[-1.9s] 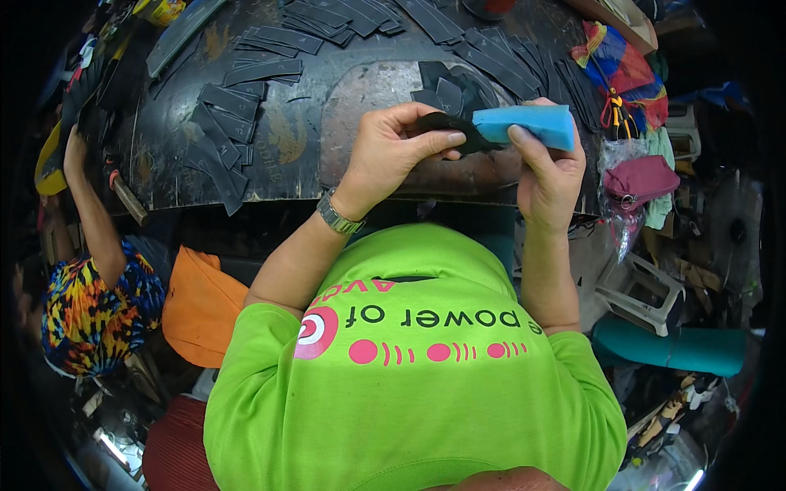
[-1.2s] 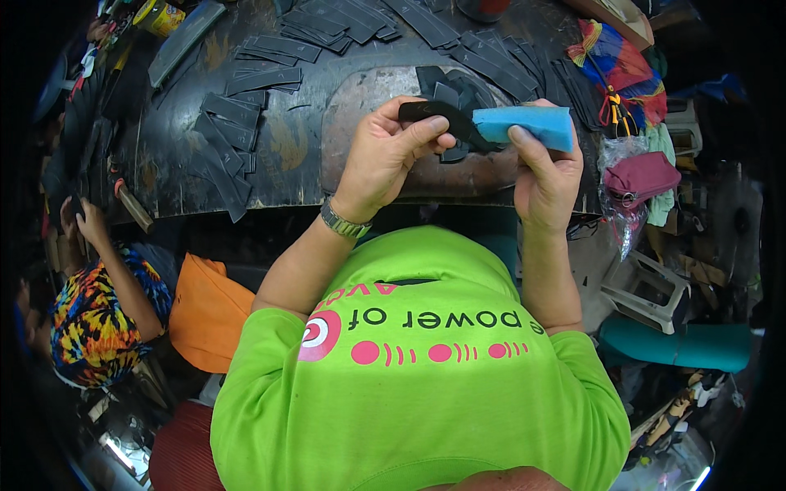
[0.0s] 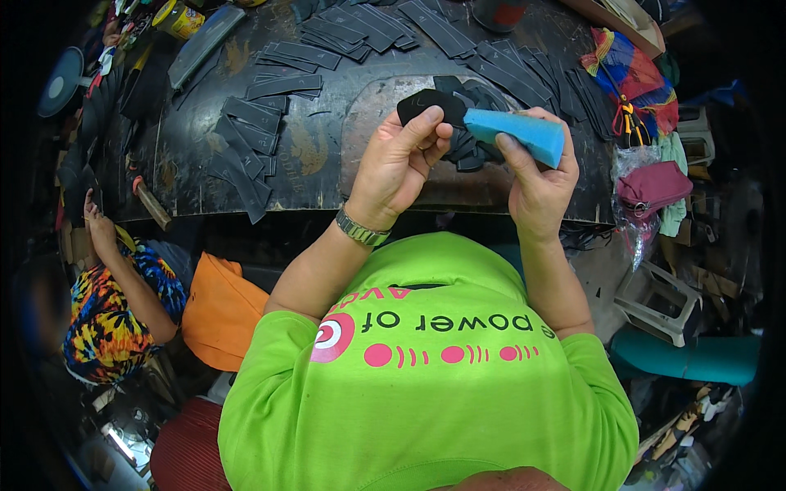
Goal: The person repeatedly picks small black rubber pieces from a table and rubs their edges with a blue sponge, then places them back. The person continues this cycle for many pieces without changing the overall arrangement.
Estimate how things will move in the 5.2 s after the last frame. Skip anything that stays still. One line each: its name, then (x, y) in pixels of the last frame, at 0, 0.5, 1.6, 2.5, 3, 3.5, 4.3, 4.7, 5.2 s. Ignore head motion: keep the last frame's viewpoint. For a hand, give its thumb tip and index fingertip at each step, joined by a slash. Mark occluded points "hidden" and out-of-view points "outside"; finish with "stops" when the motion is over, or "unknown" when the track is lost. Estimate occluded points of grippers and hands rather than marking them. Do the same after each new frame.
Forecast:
blue sponge wedge: (518, 133) (518, 142) (498, 176) (530, 149) (524, 146) (528, 142) (515, 112) (512, 112) (522, 115)
small black rubber piece: (434, 106) (430, 104) outside hidden hidden hidden hidden hidden hidden
left hand: (427, 112)/(433, 112) (423, 111)/(427, 107) outside (442, 132)/(434, 107) (440, 132)/(434, 100) (442, 131)/(438, 111) (444, 126)/(444, 114) (443, 126)/(441, 113) (441, 119)/(439, 109)
right hand: (501, 138)/(525, 113) (504, 149)/(525, 125) (477, 177)/(504, 159) (520, 153)/(536, 133) (511, 151)/(530, 132) (515, 147)/(530, 126) (498, 124)/(510, 93) (495, 124)/(506, 94) (511, 125)/(524, 95)

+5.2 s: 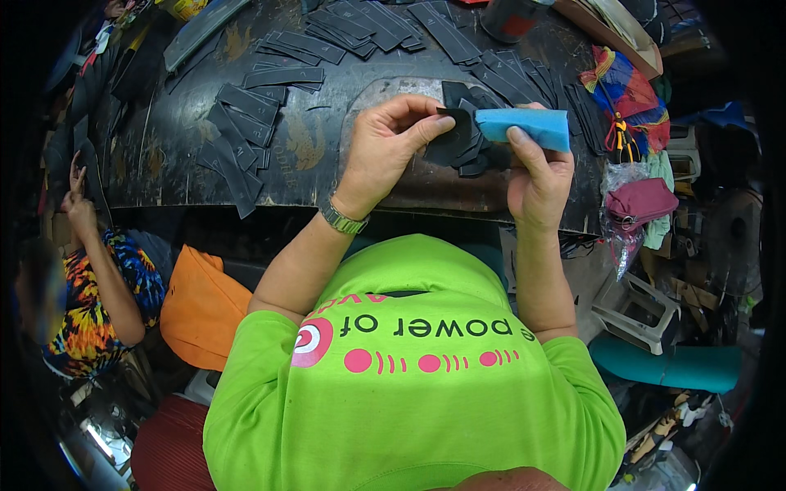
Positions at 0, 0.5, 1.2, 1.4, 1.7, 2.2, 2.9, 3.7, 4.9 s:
blue sponge wedge: (526, 126) (522, 132) (522, 137) (524, 142) (521, 135) (522, 138) (516, 146) (511, 155) (519, 148)
small black rubber piece: (452, 131) (459, 136) (453, 128) (449, 120) (450, 123) (449, 121) (441, 106) outside hidden
left hand: (445, 124)/(443, 114) (447, 131)/(450, 118) (450, 133)/(454, 123) (442, 126)/(446, 114) (447, 130)/(451, 116) (445, 126)/(448, 113) (429, 107)/(435, 110) (370, 2)/outside (445, 144)/(436, 114)
right hand: (514, 135)/(528, 107) (508, 141)/(519, 114) (510, 146)/(524, 117) (514, 148)/(524, 122) (508, 143)/(524, 116) (507, 142)/(524, 115) (496, 152)/(519, 125) (492, 151)/(515, 139) (501, 149)/(524, 134)

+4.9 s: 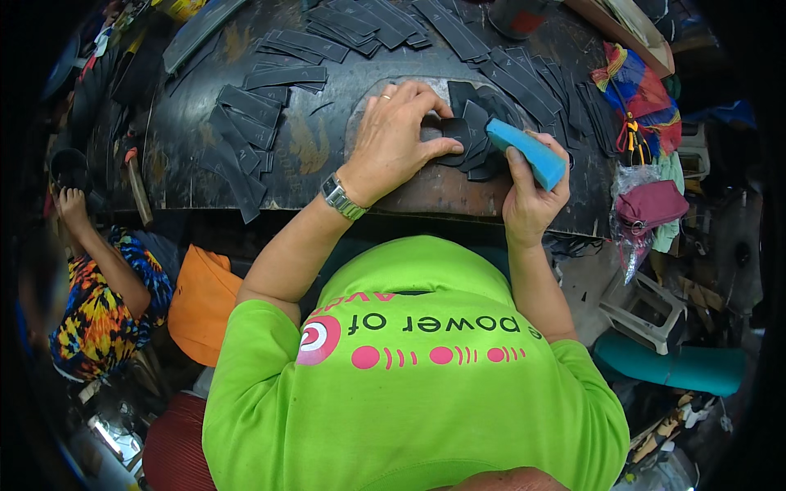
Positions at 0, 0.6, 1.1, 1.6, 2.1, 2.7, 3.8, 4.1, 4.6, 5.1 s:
blue sponge wedge: (528, 151) (526, 144) (534, 141) (534, 145) (530, 147) (531, 143) (521, 152) (515, 163) (528, 155) (538, 151)
small black rubber piece: (453, 139) (461, 147) (465, 146) (463, 139) (454, 131) (447, 120) (398, 51) outside hidden hidden
left hand: (452, 146)/(442, 115) (455, 146)/(457, 134) (452, 143)/(454, 133) (454, 135)/(452, 114) (452, 136)/(457, 125) (446, 126)/(452, 116) (394, 58)/(396, 47) outside outside (474, 146)/(476, 108)
right hand: (510, 152)/(534, 137) (505, 148)/(522, 125) (514, 147)/(534, 123) (517, 152)/(533, 125) (511, 154)/(530, 128) (511, 151)/(534, 122) (502, 150)/(525, 135) (498, 160)/(520, 146) (509, 155)/(533, 142) (521, 150)/(543, 134)

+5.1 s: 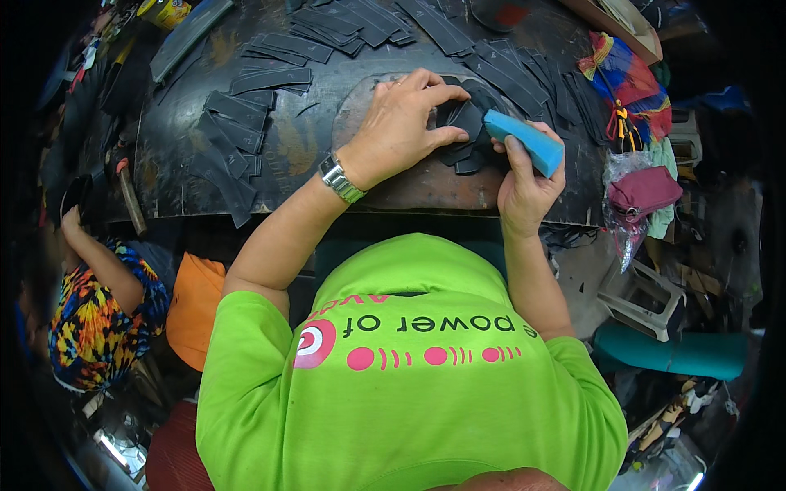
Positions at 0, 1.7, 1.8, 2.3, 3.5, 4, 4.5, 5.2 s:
blue sponge wedge: (526, 140) (531, 134) (531, 135) (534, 141) (531, 139) (530, 139) (512, 143) (510, 150)
small black rubber piece: (461, 131) (468, 142) (468, 142) (469, 136) (458, 128) (450, 114) (437, 97) outside
left hand: (462, 139)/(462, 101) (461, 142)/(463, 130) (461, 141)/(462, 129) (458, 134)/(461, 121) (457, 138)/(455, 119) (448, 119)/(449, 106) (429, 103)/(433, 100) outside
right hand: (509, 140)/(530, 123) (514, 140)/(528, 113) (514, 141)/(528, 114) (519, 147)/(534, 122) (515, 146)/(531, 120) (513, 144)/(534, 117) (495, 149)/(512, 126) (492, 150)/(513, 134)

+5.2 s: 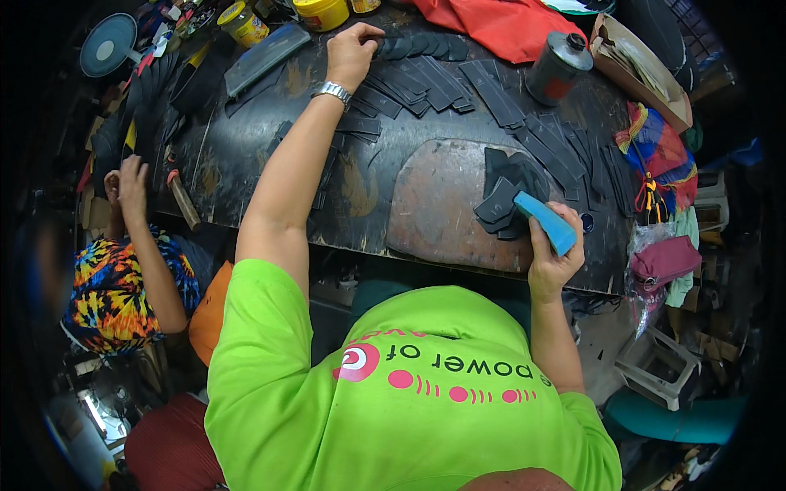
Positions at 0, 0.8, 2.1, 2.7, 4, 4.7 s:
blue sponge wedge: (547, 221) (613, 232) (609, 235) (618, 233) (560, 210) (554, 217)
small black rubber piece: (495, 203) (496, 203) (493, 203) (495, 214) (509, 219) (499, 193)
left hand: (377, 41)/(380, 32) (494, 209)/(498, 172) (487, 206)/(489, 194) (493, 212)/(493, 202) (503, 220)/(497, 220) (493, 199)/(490, 200)
right hand: (531, 219)/(551, 207) (600, 227)/(616, 218) (600, 236)/(611, 225) (608, 232)/(618, 222) (553, 217)/(559, 193) (546, 223)/(555, 199)

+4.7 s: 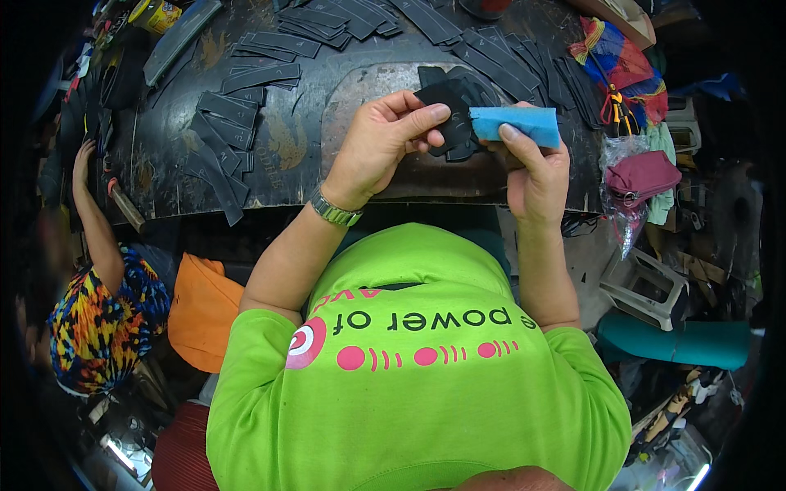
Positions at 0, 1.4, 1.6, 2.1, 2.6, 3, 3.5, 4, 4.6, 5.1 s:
blue sponge wedge: (516, 124) (511, 136) (497, 147) (496, 148) (519, 139) (523, 132) (523, 106) (493, 99) (512, 111) (515, 121)
small black rubber piece: (446, 104) (363, 41) (275, 4) outside hidden hidden hidden hidden hidden hidden
small black rubber piece: hidden hidden (436, 118) (436, 118) (436, 118) (438, 123) (442, 124) (443, 131) (446, 131) (444, 124)
left hand: (439, 111)/(437, 114) (348, 47)/(344, 36) (269, 6)/outside outside (432, 116)/(429, 81) (436, 126)/(434, 101) (438, 124)/(441, 113) (440, 135)/(435, 128) (442, 133)/(440, 124) (438, 123)/(437, 115)
right hand: (506, 130)/(514, 106) (493, 137)/(516, 118) (482, 144)/(502, 129) (478, 146)/(500, 133) (501, 141)/(526, 124) (509, 134)/(529, 116) (514, 116)/(521, 91) (479, 112)/(481, 85) (501, 122)/(505, 96) (506, 130)/(509, 105)

